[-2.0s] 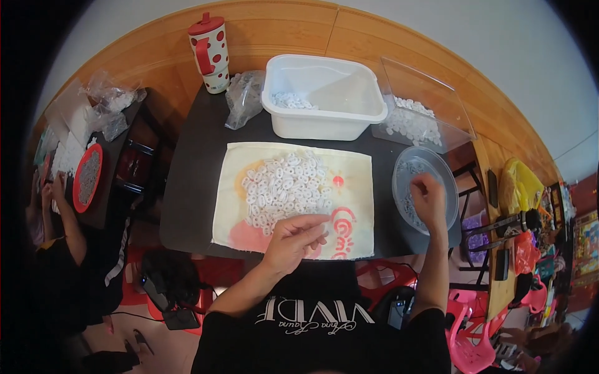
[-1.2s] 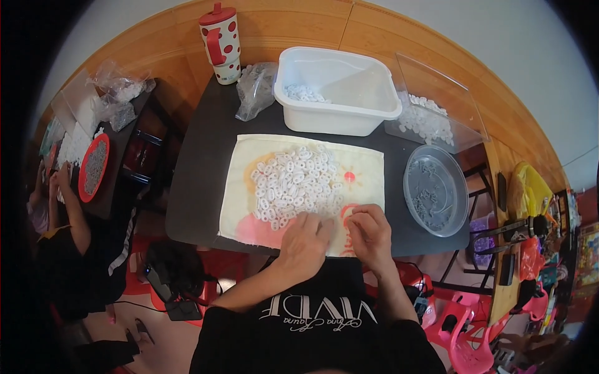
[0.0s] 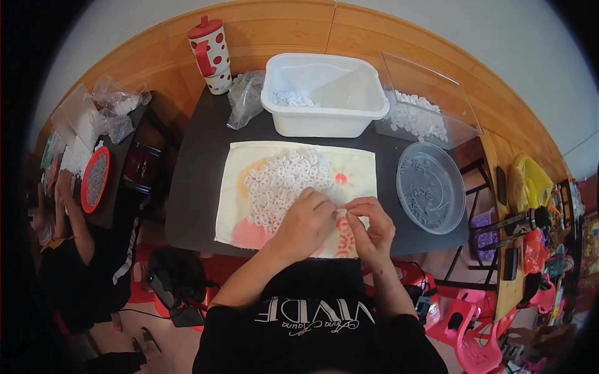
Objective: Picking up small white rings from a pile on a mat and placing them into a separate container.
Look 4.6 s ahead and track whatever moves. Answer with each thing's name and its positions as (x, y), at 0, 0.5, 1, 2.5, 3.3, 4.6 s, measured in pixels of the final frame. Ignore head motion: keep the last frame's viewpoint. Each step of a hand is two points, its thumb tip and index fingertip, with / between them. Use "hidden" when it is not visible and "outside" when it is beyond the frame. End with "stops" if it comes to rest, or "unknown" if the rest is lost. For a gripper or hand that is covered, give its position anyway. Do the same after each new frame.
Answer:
small translucent plastic piece: hidden hidden hidden (307, 223) (321, 227) (320, 232)
left hand: (329, 215)/(335, 207) (324, 221)/(333, 213) (324, 225)/(333, 216) (303, 230)/(307, 214) (315, 238)/(321, 216) (318, 240)/(323, 223)
right hand: (350, 216)/(350, 213) (344, 217)/(341, 215) (337, 221)/(337, 219) (344, 229)/(345, 227) (334, 225)/(329, 217) (328, 233)/(326, 228)

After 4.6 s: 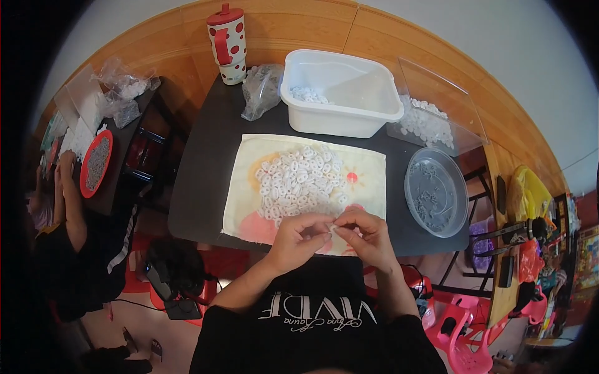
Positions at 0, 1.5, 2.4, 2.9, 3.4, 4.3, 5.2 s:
left hand: (326, 237)/(333, 221) (331, 235)/(334, 208) (329, 236)/(333, 213) (329, 233)/(332, 214) (330, 235)/(333, 214) stops
right hand: (337, 231)/(336, 225) (341, 225)/(342, 219) (338, 228)/(341, 222) (340, 227)/(339, 223) (337, 229)/(334, 222) (365, 219)/(363, 211) (346, 224)/(343, 216)

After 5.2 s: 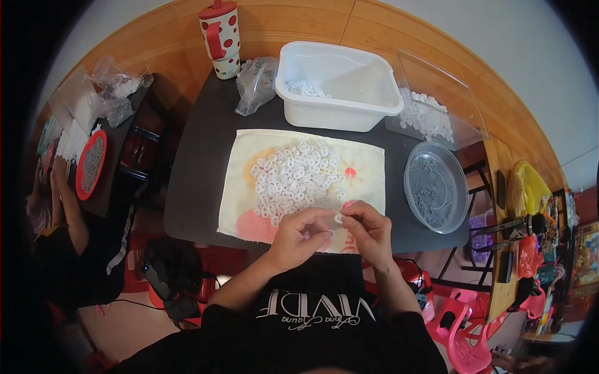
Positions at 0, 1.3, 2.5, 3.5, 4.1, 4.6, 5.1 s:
small translucent plastic piece: (329, 225) (329, 226) (323, 229) (379, 222) hidden hidden hidden
left hand: (324, 237)/(333, 215) (326, 233)/(331, 219) (320, 236)/(320, 232) (321, 232)/(327, 222) stops
right hand: (344, 221)/(341, 213) (338, 229)/(335, 224) (337, 242)/(330, 232) (368, 208)/(369, 207) (355, 185)/(351, 180) (350, 181)/(347, 176) (342, 181)/(343, 178)

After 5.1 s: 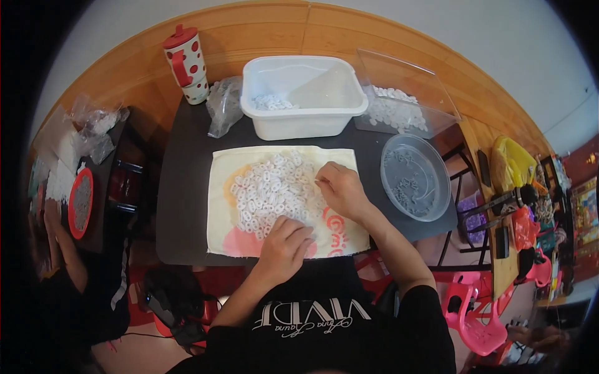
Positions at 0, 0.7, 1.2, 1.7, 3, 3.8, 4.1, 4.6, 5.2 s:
small translucent plastic piece: hidden (309, 225) (316, 215) (314, 224) (314, 227) (315, 223) (315, 224) (315, 225) (302, 222)
left hand: (307, 240)/(310, 230) (303, 224)/(309, 217) (309, 226)/(313, 218) (308, 227)/(314, 219) (308, 229)/(314, 223) (309, 229)/(315, 221) (309, 229)/(315, 224) (309, 228)/(314, 223) (298, 226)/(299, 221)
right hand: (320, 186)/(321, 183) (400, 178)/(396, 173) (397, 179)/(397, 179) (323, 226)/(322, 223) (319, 228)/(319, 226) (322, 224)/(319, 215) (321, 225)/(318, 220) (322, 224)/(320, 219) (328, 217)/(327, 210)

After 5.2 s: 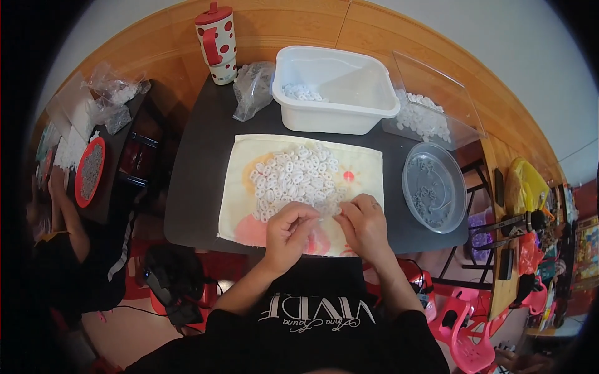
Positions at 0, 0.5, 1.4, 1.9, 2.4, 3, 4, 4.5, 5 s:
small translucent plastic piece: (318, 218) (323, 218) (328, 222) (328, 226) (329, 226) (328, 232) hidden hidden hidden
small white ring: hidden (341, 217) (339, 212) (333, 219) (330, 224) (329, 231) hidden hidden hidden
left hand: (314, 222)/(316, 217) (315, 223)/(321, 215) (320, 228)/(325, 217) (325, 232)/(329, 214) (323, 231)/(330, 217) (323, 234)/(329, 221) (316, 240)/(321, 233) (316, 243)/(316, 239) (317, 237)/(325, 223)
right hand: (344, 215)/(345, 209) (346, 221)/(347, 214) (343, 216)/(341, 210) (339, 222)/(334, 216) (337, 226)/(333, 220) (335, 232)/(333, 225) (336, 250)/(328, 235) (334, 253)/(328, 242) (345, 236)/(341, 230)

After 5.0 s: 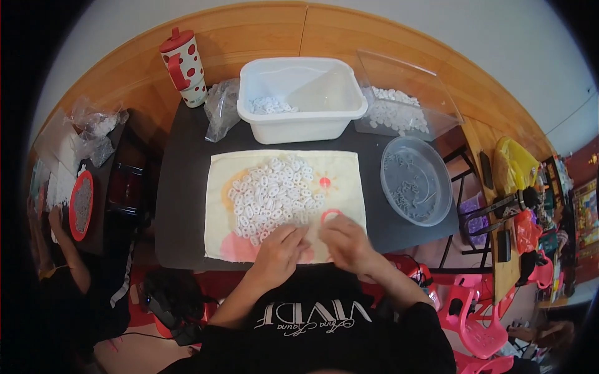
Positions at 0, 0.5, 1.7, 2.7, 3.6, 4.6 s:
left hand: (302, 246)/(308, 231) (306, 248)/(308, 234) (306, 246)/(309, 236) (304, 229)/(309, 224) (306, 232)/(311, 228) (306, 235)/(311, 229)
right hand: (330, 241)/(325, 237) (366, 147)/(365, 145) (313, 214)/(314, 210) (418, 181)/(417, 177) (398, 193)/(392, 190) (334, 231)/(328, 225)

